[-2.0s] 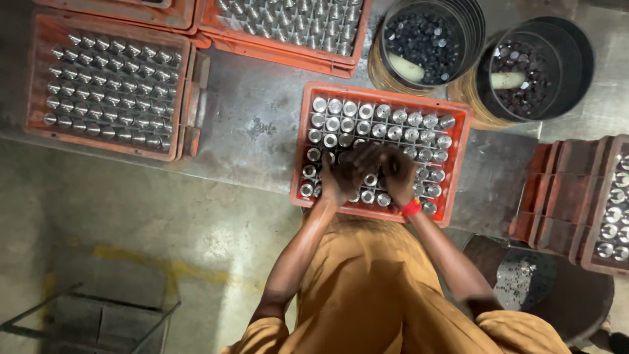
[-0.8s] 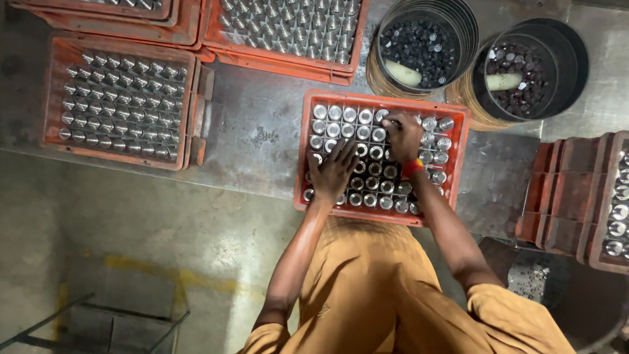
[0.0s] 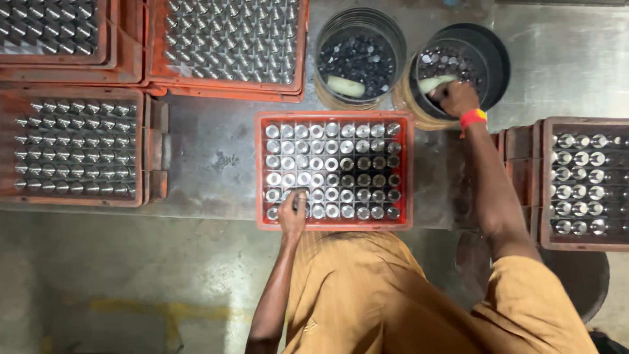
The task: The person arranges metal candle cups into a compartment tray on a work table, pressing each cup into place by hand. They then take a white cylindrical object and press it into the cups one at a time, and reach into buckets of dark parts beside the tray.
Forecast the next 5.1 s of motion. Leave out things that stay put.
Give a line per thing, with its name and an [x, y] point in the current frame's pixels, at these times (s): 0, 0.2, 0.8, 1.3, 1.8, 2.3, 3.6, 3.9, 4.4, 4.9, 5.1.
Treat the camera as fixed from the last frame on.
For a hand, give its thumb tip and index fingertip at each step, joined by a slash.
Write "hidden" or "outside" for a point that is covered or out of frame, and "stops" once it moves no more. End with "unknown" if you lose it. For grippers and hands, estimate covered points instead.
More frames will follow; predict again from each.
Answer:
handful of small dark discs: hidden hidden hidden hidden [330, 193] [316, 185] [320, 181] [341, 172] [334, 180] [338, 179] [333, 178]
left hand: [302, 195]/[302, 192] [301, 195]/[302, 192] [296, 192]/[295, 191] [301, 179]/[310, 176] [324, 172]/[339, 174] [310, 173]/[319, 176] [316, 163]/[321, 169] [345, 170]/[346, 165] [326, 164]/[332, 172] [333, 161]/[342, 161] [328, 163]/[336, 167]
right hand: [429, 94]/[435, 89] [414, 112]/[414, 98] [425, 81]/[429, 79] [400, 131]/[392, 136] [325, 183]/[327, 177] [350, 151]/[353, 148] [349, 125]/[354, 122] [350, 174]/[347, 166] [363, 142]/[367, 140] [364, 153]/[365, 148] [365, 133]/[368, 129]

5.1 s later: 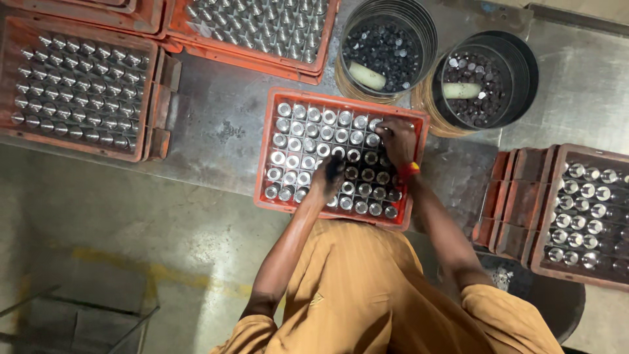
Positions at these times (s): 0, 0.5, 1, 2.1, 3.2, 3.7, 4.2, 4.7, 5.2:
handful of small dark discs: [334, 168] [349, 168] [349, 173] [350, 170] [354, 172] [359, 173] [348, 172] hidden hidden
left hand: [332, 152]/[339, 157] [347, 155]/[352, 163] [348, 161]/[354, 159] [350, 157]/[352, 157] [353, 159]/[355, 158] [362, 158]/[371, 156] [351, 160]/[353, 157] [339, 161]/[341, 157] [261, 159]/[235, 155]
right hand: [375, 128]/[378, 125] [368, 156]/[365, 144] [391, 147]/[390, 144] [388, 123]/[393, 121] [405, 144]/[407, 136] [403, 141]/[402, 138] [409, 136]/[413, 131] [406, 121]/[419, 123] [451, 94]/[462, 72]

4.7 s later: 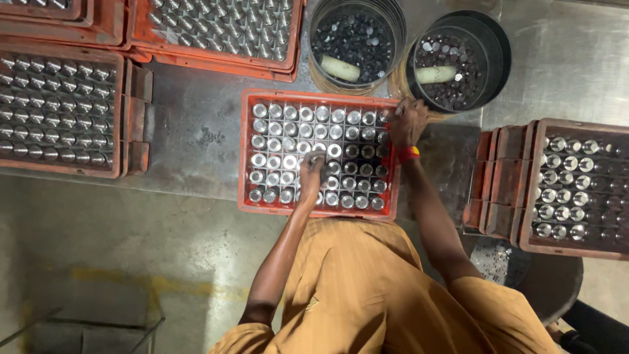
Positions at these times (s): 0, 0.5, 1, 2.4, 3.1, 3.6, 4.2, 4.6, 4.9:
white cylindrical pressing tool: [435, 75] [435, 75] [449, 59] [384, 216] [378, 208] [387, 197] [391, 177] [388, 143] [399, 130]
left hand: [322, 156]/[324, 153] [243, 162]/[216, 161] [241, 163]/[220, 163] [227, 179]/[222, 179] stops
right hand: [385, 110]/[399, 111] [427, 78]/[436, 55] [430, 66]/[458, 33] [374, 210]/[381, 204] [370, 208]/[370, 207] [380, 195]/[386, 184] [383, 173]/[388, 162] [386, 147]/[395, 137] [404, 132]/[420, 120]

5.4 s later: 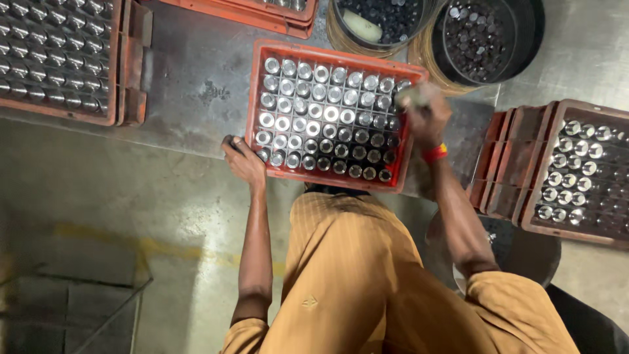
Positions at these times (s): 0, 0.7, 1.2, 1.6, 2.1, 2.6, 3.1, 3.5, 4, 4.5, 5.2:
white cylindrical pressing tool: [415, 96] [428, 79] [423, 74] [422, 102] [376, 95] [390, 65] [361, 88] [390, 87] [358, 116] [350, 137] [365, 147]
left hand: [235, 137]/[230, 137] [236, 137]/[231, 137] [235, 136]/[230, 136] [236, 137]/[231, 137] [240, 132]/[230, 131] [257, 111]/[242, 99] [270, 93]/[259, 100] [269, 88]/[261, 102] [266, 91]/[258, 104] [265, 89]/[259, 100] [259, 88]/[251, 97]
right hand: [404, 97]/[407, 92] [426, 86]/[442, 74] [418, 77]/[432, 56] [411, 109]/[429, 96] [366, 105]/[372, 87] [384, 72]/[406, 56] [347, 91]/[361, 77] [381, 89]/[404, 75] [345, 122]/[349, 119] [342, 143]/[352, 128] [356, 151]/[385, 133]

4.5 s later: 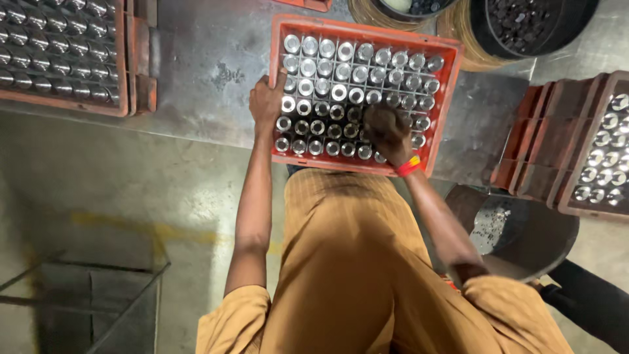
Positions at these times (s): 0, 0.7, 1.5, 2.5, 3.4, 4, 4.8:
white cylindrical pressing tool: [379, 120] [396, 131] [405, 140] [402, 142] [403, 139] [406, 143] [406, 144]
left hand: [285, 70]/[277, 82] [278, 69]/[268, 79] [274, 67]/[265, 73] stops
right hand: [370, 127]/[382, 110] [387, 135]/[417, 114] [411, 137]/[427, 125] [413, 141]/[422, 130] [417, 138]/[421, 126] [417, 140]/[427, 126] [420, 141]/[426, 127]

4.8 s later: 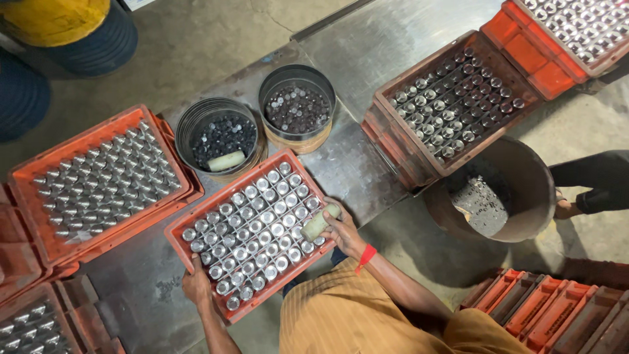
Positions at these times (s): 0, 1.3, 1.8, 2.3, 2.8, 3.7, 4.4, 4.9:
white cylindrical pressing tool: [321, 221] [317, 224] [317, 224] [311, 225] [293, 226] [321, 236] [282, 236] [273, 252]
right hand: [325, 213]/[324, 199] [321, 215]/[319, 202] [321, 214]/[319, 202] [313, 219]/[315, 206] [295, 235]/[295, 219] [323, 240]/[320, 237] [282, 239]/[278, 227] [272, 262]/[269, 254]

